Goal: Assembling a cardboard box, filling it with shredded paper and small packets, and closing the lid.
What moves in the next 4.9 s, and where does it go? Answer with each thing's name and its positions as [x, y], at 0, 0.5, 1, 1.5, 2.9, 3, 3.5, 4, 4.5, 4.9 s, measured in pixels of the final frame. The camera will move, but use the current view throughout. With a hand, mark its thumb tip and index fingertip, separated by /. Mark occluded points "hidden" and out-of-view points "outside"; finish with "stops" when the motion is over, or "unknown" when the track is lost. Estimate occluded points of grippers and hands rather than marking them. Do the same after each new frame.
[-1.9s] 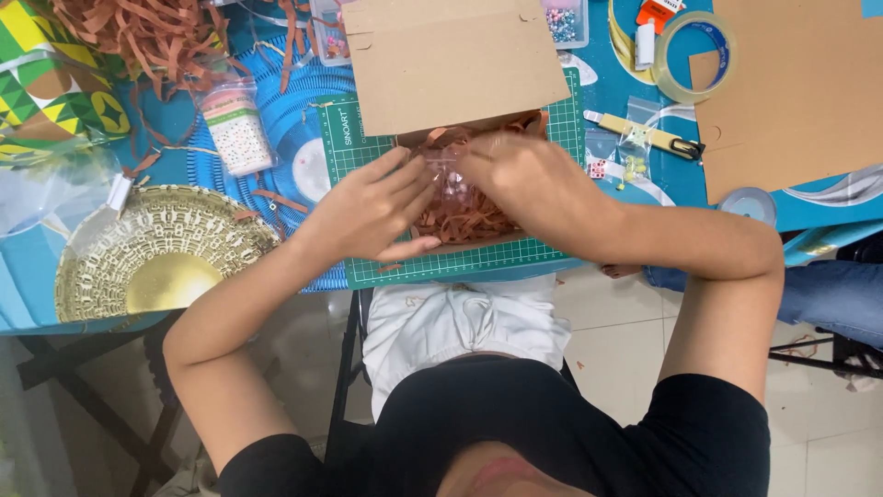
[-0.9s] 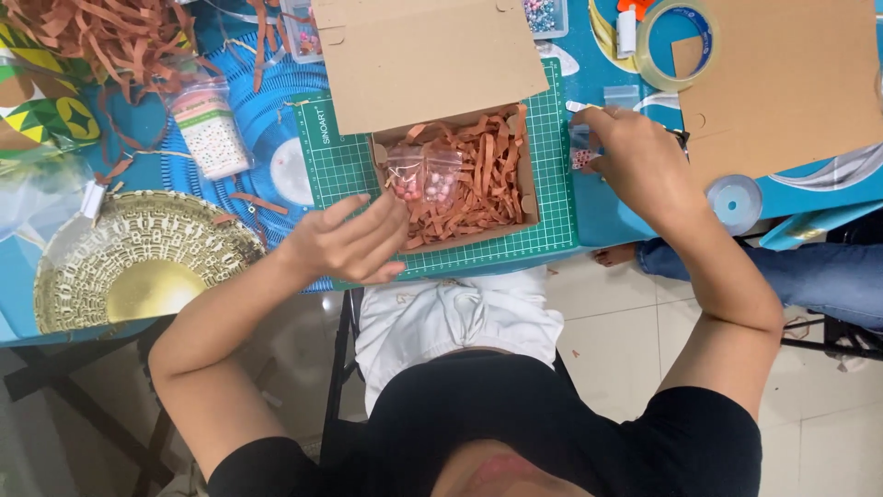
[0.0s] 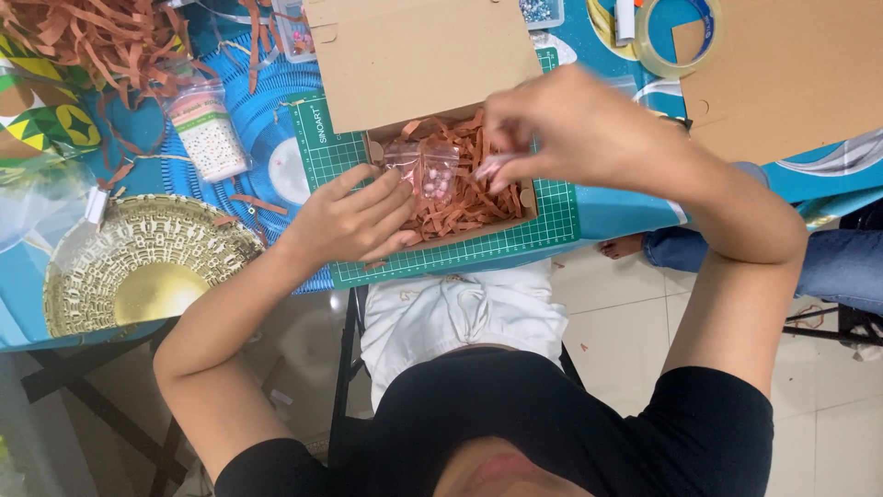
clear packet of pale pink beads: [437, 175] [437, 175] [437, 175] [435, 173] [427, 189] [423, 193] [416, 167] stops
clear packet of pink and white charms: [493, 163] [475, 186] [471, 176] hidden hidden hidden hidden [456, 170] stops
left hand: [419, 235]/[411, 198] [414, 233]/[408, 203] [430, 239]/[446, 210] [471, 267]/[446, 196] [429, 235]/[445, 219] [428, 235]/[442, 219] [429, 235]/[429, 225] [397, 222]/[417, 210] [419, 233]/[454, 225] [428, 253]/[446, 221]
right hand: [492, 184]/[514, 148] [490, 208]/[480, 187] [489, 142]/[470, 131] [484, 172]/[477, 177] [459, 207]/[432, 166] [460, 209]/[440, 179] [490, 175]/[484, 167] [624, 133]/[603, 116] [626, 157]/[625, 142] [627, 147]/[628, 139]

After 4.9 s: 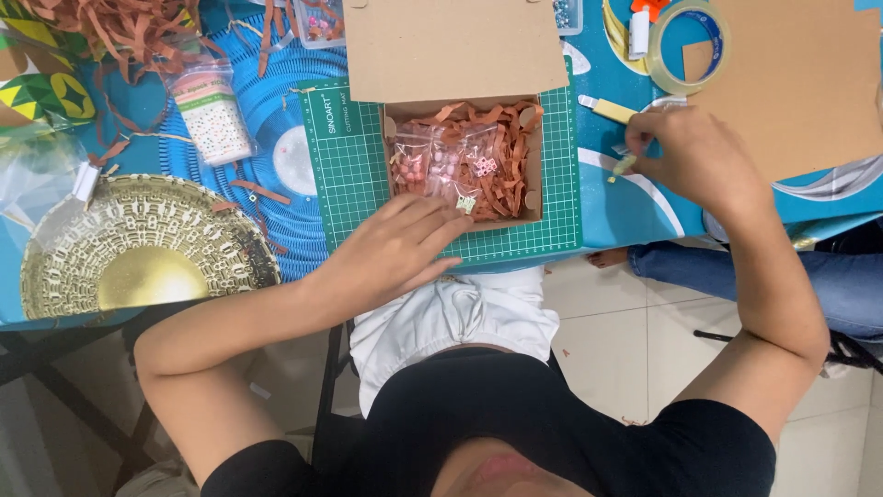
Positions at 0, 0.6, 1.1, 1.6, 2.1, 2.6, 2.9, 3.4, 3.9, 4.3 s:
brown cardboard box with lid: [459, 99] [459, 99] [459, 99] [459, 99] [459, 99] [468, 107] [470, 167] [467, 190] [429, 192] [448, 207]
clear packet of pink and white charms: [476, 171] [463, 181] [456, 171] [469, 161] [469, 161] [469, 161] hidden hidden hidden hidden
clear packet of yellow-green beads: [628, 159] [494, 171] [495, 187] [495, 190] [494, 192] [494, 192] hidden hidden hidden hidden
left hand: [444, 253]/[465, 222] [431, 167]/[439, 158] [417, 172]/[423, 158] [473, 227]/[453, 188] [324, 63]/[351, 90] [348, 74]/[349, 56] [367, 132]/[380, 105] [372, 193]/[408, 164] [480, 271]/[503, 242] [500, 267]/[503, 255]
right hand: [640, 160]/[641, 153] [500, 196]/[488, 172] [505, 174]/[485, 169] [501, 190]/[491, 174] [560, 34]/[571, 102] [547, 78]/[564, 50] [544, 139]/[535, 101] [534, 155]/[513, 139] [506, 191]/[502, 154] [502, 239]/[502, 243]

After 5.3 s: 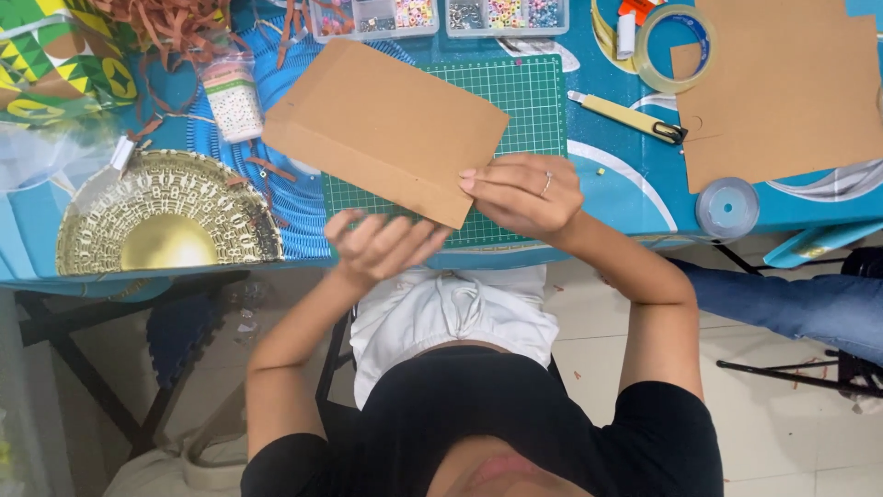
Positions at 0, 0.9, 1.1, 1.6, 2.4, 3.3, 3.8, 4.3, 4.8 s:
brown cardboard box with lid: [389, 133] [379, 104] [379, 104] [379, 116] [364, 91] [366, 72] stops
left hand: [443, 229]/[437, 227] [430, 198]/[423, 185] [432, 202]/[423, 199] [424, 211]/[434, 211] [428, 141]/[437, 143] [445, 151]/[452, 107] [455, 126]/[447, 117] [450, 116]/[429, 140] [449, 103]/[436, 129]
right hand: [466, 185]/[464, 187] [445, 176]/[436, 179] [448, 181]/[434, 185] [442, 177]/[447, 181] [461, 126]/[446, 139] [481, 85]/[474, 88] [468, 104]/[466, 108] [460, 110]/[458, 113] [459, 114]/[460, 116]

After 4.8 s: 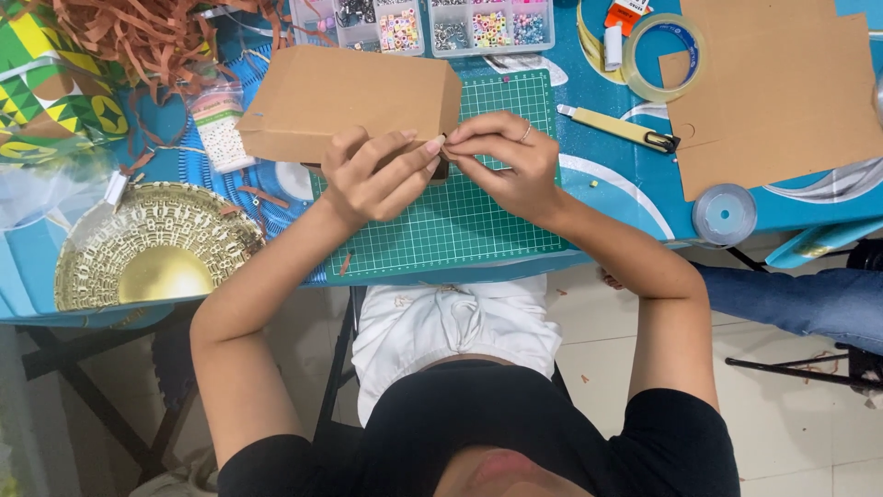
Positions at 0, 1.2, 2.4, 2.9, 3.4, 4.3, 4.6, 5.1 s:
brown cardboard box with lid: [353, 105] [351, 105] [343, 112] [393, 123] [406, 126] [433, 140] [444, 148] [446, 151]
left hand: [436, 142]/[426, 163] [427, 155]/[422, 168] [421, 152]/[442, 177] [370, 159]/[381, 153] [336, 134]/[340, 107] [350, 179]/[341, 185] [387, 217]/[396, 217] [414, 236]/[415, 234]
right hand: [449, 145]/[450, 148] [448, 145]/[440, 151] [441, 151]/[439, 161] [517, 94]/[522, 110] [506, 100]/[523, 98] [529, 90]/[542, 83] [436, 212]/[432, 239] [457, 218]/[454, 237]

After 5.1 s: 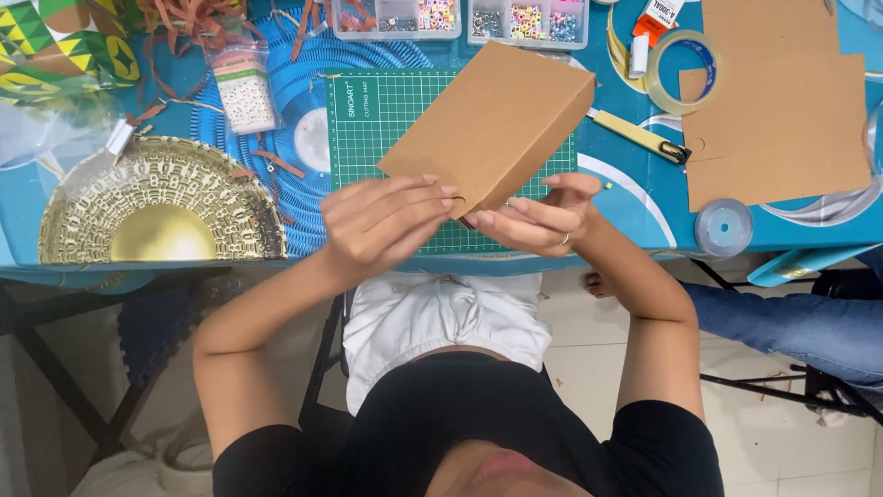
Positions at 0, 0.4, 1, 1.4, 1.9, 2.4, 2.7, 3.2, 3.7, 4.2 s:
brown cardboard box with lid: [490, 127] [489, 126] [485, 121] [484, 117] [486, 120] [485, 122] [485, 120] [484, 120] [443, 112] [441, 98]
right hand: [488, 198]/[482, 216] [467, 193]/[493, 217] [460, 224]/[471, 209] [458, 205]/[466, 209] [469, 212]/[462, 202] [464, 213]/[459, 198] [479, 223]/[462, 204] [478, 217]/[459, 203] [516, 223]/[460, 189] [473, 197]/[473, 185]

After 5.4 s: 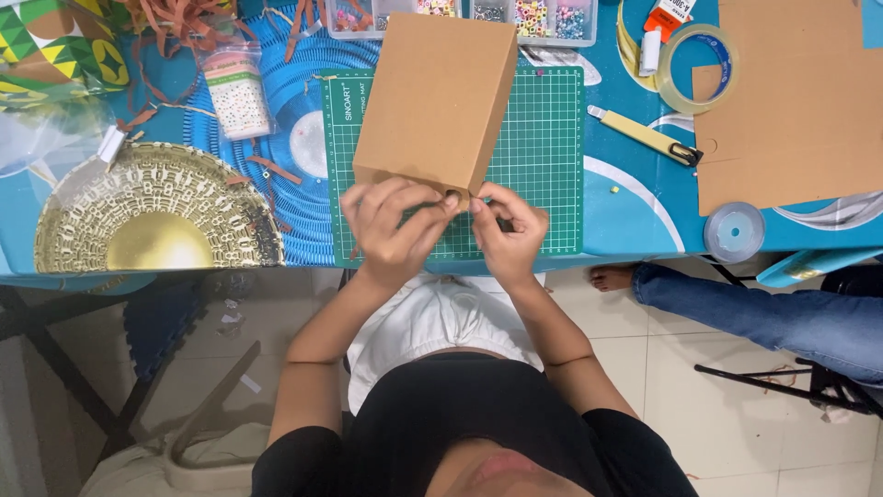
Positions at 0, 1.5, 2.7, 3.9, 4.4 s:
brown cardboard box with lid: [437, 105] [448, 106] [452, 108] stops
left hand: [452, 189]/[447, 213] [469, 200]/[468, 224] [470, 198]/[466, 223] [482, 207]/[486, 188] [480, 206]/[482, 182]
right hand: [471, 199]/[469, 193] [506, 192]/[486, 189] [505, 196]/[496, 178] [506, 196]/[482, 182] [500, 209]/[483, 189]

